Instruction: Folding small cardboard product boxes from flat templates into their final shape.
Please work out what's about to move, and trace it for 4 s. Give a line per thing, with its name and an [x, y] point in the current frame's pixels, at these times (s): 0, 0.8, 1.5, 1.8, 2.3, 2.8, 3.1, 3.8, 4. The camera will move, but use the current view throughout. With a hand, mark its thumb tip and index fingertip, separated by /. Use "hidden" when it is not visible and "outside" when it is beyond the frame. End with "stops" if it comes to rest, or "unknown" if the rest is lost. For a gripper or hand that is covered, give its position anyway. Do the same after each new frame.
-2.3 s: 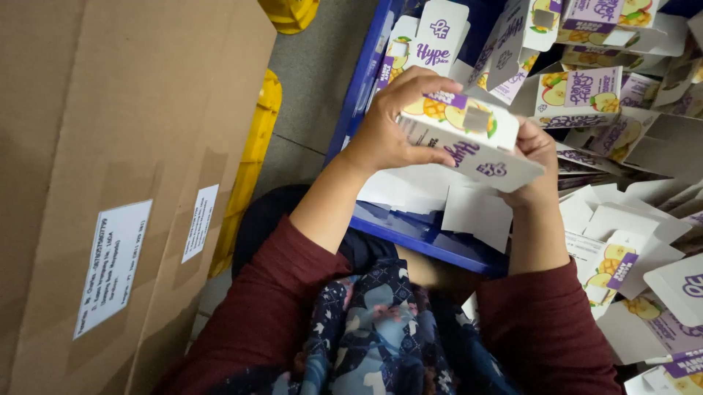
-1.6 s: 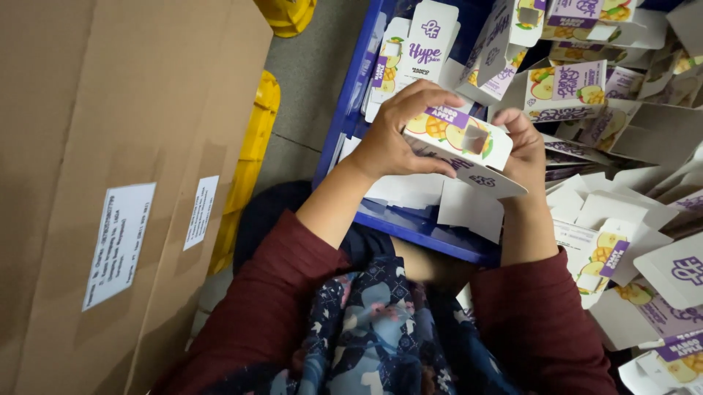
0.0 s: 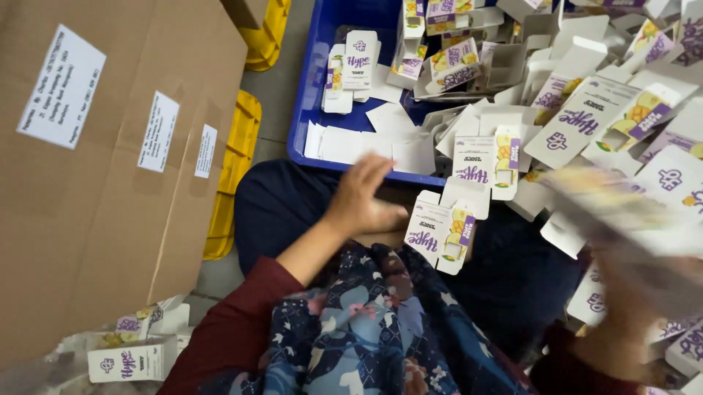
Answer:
Hype mango-apple product box: [444, 228] [444, 228] [474, 233] [474, 236] [477, 242] [482, 248] [516, 234] [436, 202] [429, 223]
left hand: [406, 215]/[396, 162] [386, 228]/[372, 177] [353, 282]/[357, 272] [375, 259]/[364, 257] [367, 280]/[361, 273] [379, 211]/[377, 218] [399, 233]/[391, 233] [411, 259]/[422, 231] [401, 242]/[410, 220]
right hand: [595, 200]/[658, 226] [633, 252]/[658, 226] [448, 258]/[459, 247] [461, 250]/[495, 230] [463, 248]/[511, 215] [475, 241]/[510, 209] [525, 230]/[532, 220] [443, 209]/[454, 191] [440, 216]/[452, 190]

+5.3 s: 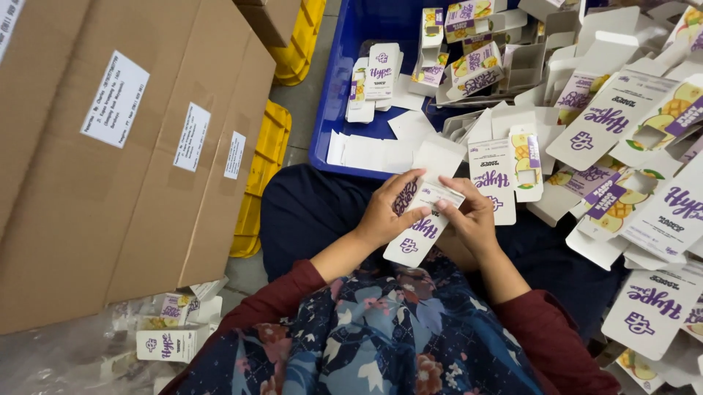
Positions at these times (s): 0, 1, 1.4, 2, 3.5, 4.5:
Hype mango-apple product box: [423, 214] [420, 228] [416, 233] [415, 235] [418, 234] [401, 240]
left hand: [431, 213]/[425, 171] [428, 225]/[423, 187] [429, 234]/[425, 175] [430, 233]/[428, 173] [433, 225]/[428, 175] [416, 221]/[417, 193]
right hand: [432, 206]/[438, 181] [451, 201]/[454, 189] [450, 210]/[449, 193] [444, 203]/[442, 196] [446, 198]/[440, 186] [425, 227]/[428, 210]

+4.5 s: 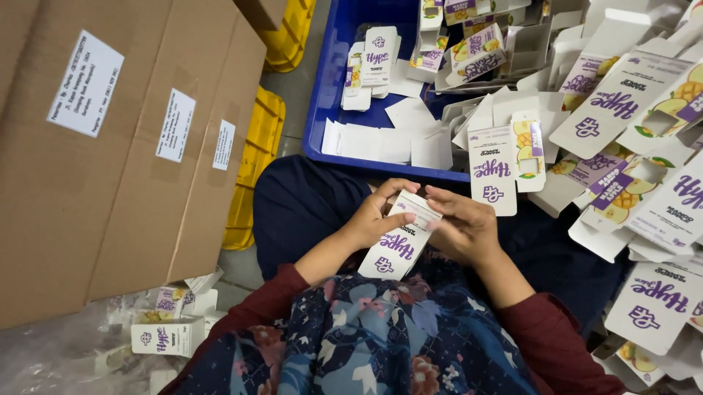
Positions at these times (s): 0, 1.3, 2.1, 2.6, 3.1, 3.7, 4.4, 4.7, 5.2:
Hype mango-apple product box: [400, 236] [505, 163] [494, 166] [459, 195] [452, 193] [437, 217] [444, 206] [431, 199] [419, 203]
white cardboard insert: hidden hidden [364, 135] [397, 147] [421, 167] [424, 158] [440, 156] [448, 156] [459, 180]
left hand: [415, 216]/[416, 187] [363, 165]/[365, 140] [361, 137]/[357, 125] [390, 141]/[383, 138] [427, 177]/[427, 158] [425, 169]/[420, 150] [421, 183]/[426, 146] [441, 249]/[436, 179] [421, 229]/[421, 191]
right hand: [424, 223]/[428, 205] [487, 187]/[492, 183] [477, 192]/[487, 186] [454, 225]/[467, 191] [449, 222]/[458, 197] [445, 248]/[446, 225] [450, 231]/[461, 208] [428, 240]/[433, 201] [444, 207]/[476, 191]

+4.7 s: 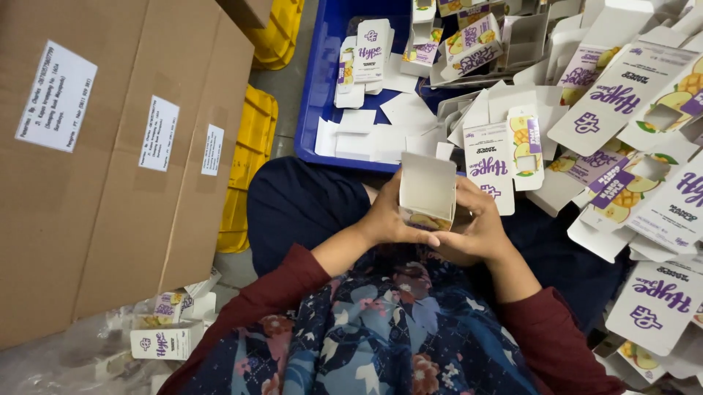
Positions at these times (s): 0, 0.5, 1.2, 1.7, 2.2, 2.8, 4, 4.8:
Hype mango-apple product box: [427, 197] [415, 203] [391, 170] [394, 187] [385, 213] [400, 243] [400, 227] [404, 210]
white cardboard insert: [444, 153] [457, 177] [449, 190] [425, 192] [420, 210] [420, 231] hidden hidden
left hand: [438, 249]/[432, 177] [417, 229]/[416, 190] [387, 199]/[384, 156] [394, 216]/[397, 165] [396, 224]/[398, 189] [384, 274]/[398, 213] [388, 256]/[406, 208] [398, 224]/[400, 183]
right hand: [424, 240]/[429, 200] [441, 204]/[475, 187] [443, 207]/[459, 172] [435, 199]/[440, 181] [421, 220]/[427, 203] [415, 240]/[416, 223] [425, 235]/[415, 227] [419, 223]/[421, 220]

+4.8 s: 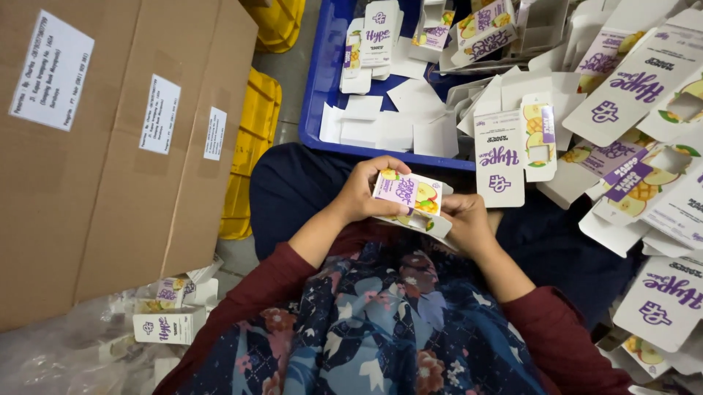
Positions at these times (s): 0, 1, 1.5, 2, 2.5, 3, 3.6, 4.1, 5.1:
Hype mango-apple product box: [410, 200] [419, 176] hidden hidden hidden hidden hidden hidden hidden
Hype mango-apple product box: [513, 144] [513, 144] [513, 144] [513, 144] [523, 136] [502, 150] [376, 152] [379, 147] [397, 168]
left hand: [404, 213]/[407, 172] [383, 215]/[385, 135] [357, 143]/[341, 117] [357, 142]/[344, 135] [352, 138]/[342, 136] [355, 139]/[345, 135] [388, 212]/[379, 123] [405, 172]/[373, 129] [379, 149]/[362, 121]
right hand: [425, 213]/[426, 210] [450, 212]/[455, 204] unknown

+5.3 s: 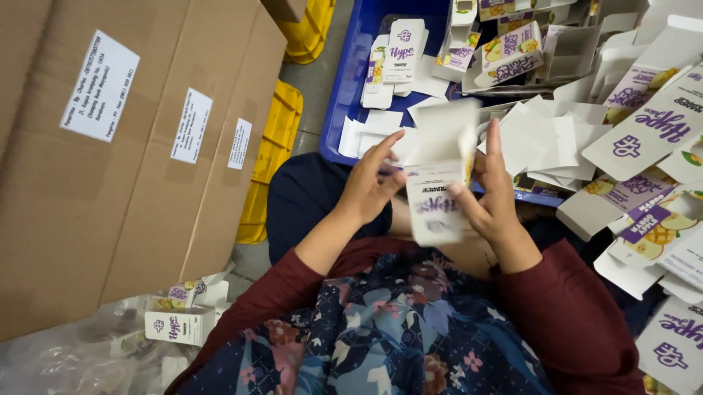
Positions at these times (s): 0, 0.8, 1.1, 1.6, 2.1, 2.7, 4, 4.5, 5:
Hype mango-apple product box: [437, 181] [425, 197] [422, 205] [413, 209] [408, 210] [400, 215] [410, 225] stops
left hand: [409, 177]/[400, 133] [427, 188]/[416, 142] [430, 204]/[416, 169] [424, 220]/[423, 180] [422, 218]/[413, 154] [420, 214]/[422, 168] [433, 213]/[416, 140] [429, 221]/[423, 150] [435, 221]/[438, 161]
right hand: [453, 185]/[500, 121] [427, 210]/[448, 144] [478, 174]/[449, 176] [464, 200]/[457, 154] [445, 185]/[443, 174] [428, 191]/[428, 181] [417, 201]/[417, 178] [428, 193]/[425, 188] [435, 196]/[433, 191]

